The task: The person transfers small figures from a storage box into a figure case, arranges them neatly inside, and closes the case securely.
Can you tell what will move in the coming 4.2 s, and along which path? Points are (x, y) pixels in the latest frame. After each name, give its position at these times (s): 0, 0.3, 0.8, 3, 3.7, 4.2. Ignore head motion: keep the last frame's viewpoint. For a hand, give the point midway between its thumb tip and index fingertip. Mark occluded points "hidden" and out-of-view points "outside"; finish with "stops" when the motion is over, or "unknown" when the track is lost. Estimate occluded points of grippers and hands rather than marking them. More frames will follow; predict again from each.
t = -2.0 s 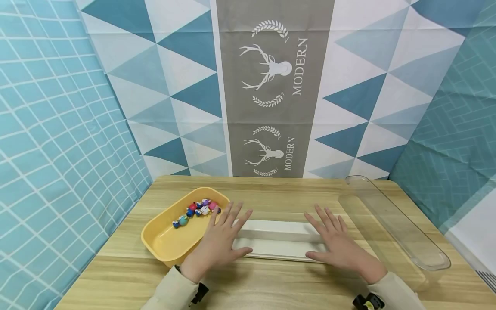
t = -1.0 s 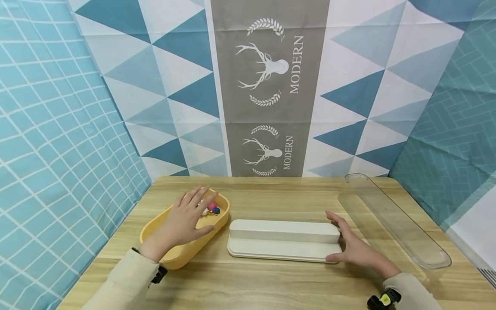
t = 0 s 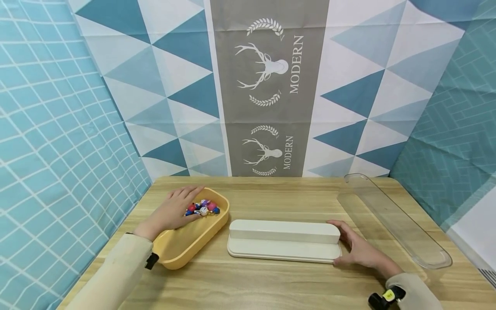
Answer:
small figure with teal hat: (179, 224) (179, 224) (179, 224) (183, 224) (195, 206) (202, 201)
left hand: (195, 202) (191, 203) (185, 209) (180, 219) (192, 207) (197, 200)

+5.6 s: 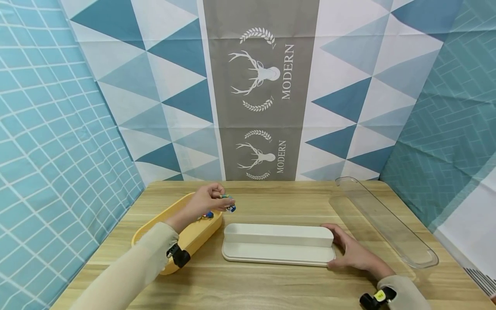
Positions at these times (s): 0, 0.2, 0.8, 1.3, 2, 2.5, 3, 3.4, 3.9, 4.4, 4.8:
small figure with teal hat: (229, 203) (232, 204) (247, 213) (271, 225) (300, 239) (310, 240) (316, 244) (318, 245) (320, 248) hidden hidden
left hand: (222, 202) (226, 202) (243, 212) (267, 225) (297, 239) (308, 241) (316, 246) (320, 249) (320, 250) (322, 247) (321, 244)

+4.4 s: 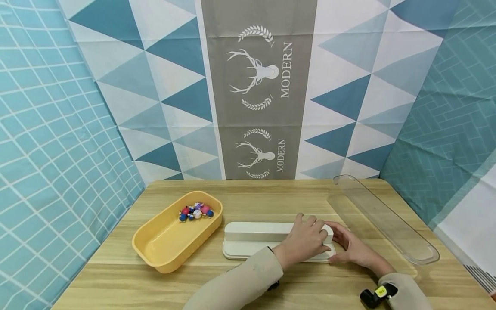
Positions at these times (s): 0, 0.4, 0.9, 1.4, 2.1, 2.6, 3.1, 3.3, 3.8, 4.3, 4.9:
left hand: (322, 245) (320, 242) (319, 243) (314, 242) (292, 234) (277, 232) (261, 220) (254, 210) (233, 203) (214, 199) (204, 209)

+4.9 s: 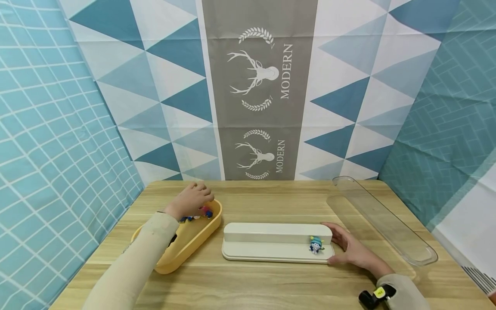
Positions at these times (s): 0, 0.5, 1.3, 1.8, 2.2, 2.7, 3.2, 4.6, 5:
small figure with pink hat: (207, 211) (207, 211) (208, 211) (209, 211) (208, 204) (209, 193) (215, 194) (251, 212) (262, 220)
left hand: (203, 209) (200, 214) (202, 213) (203, 214) (204, 206) (204, 194) (207, 193) (249, 210) (260, 218)

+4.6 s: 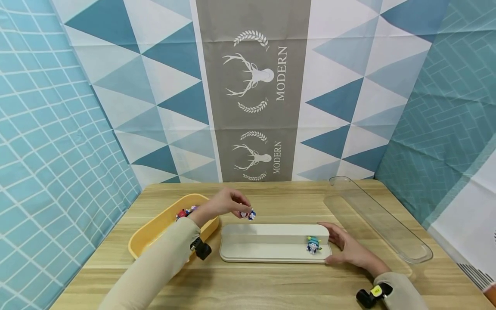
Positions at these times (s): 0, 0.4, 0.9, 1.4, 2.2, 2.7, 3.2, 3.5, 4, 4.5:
small figure with pink hat: (247, 213) (258, 221) (269, 227) (282, 236) (293, 246) (296, 249) hidden hidden hidden (293, 244)
left hand: (246, 211) (257, 219) (270, 228) (283, 237) (296, 250) (297, 250) (299, 248) (300, 250) (297, 247) (266, 237)

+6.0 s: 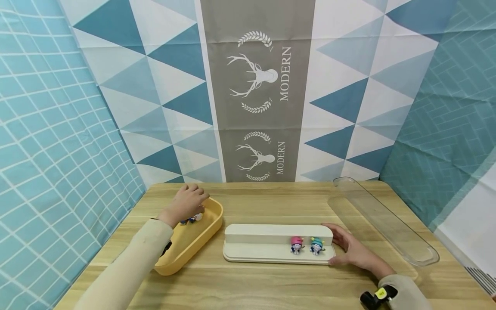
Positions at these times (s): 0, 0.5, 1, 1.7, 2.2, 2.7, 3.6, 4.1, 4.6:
small figure with white hat: (197, 218) (197, 218) (197, 218) (197, 220) (199, 218) (198, 215) (203, 199) (212, 197) (226, 202)
left hand: (201, 205) (196, 207) (195, 213) (195, 218) (195, 220) (195, 217) (195, 198) (203, 197) (216, 201)

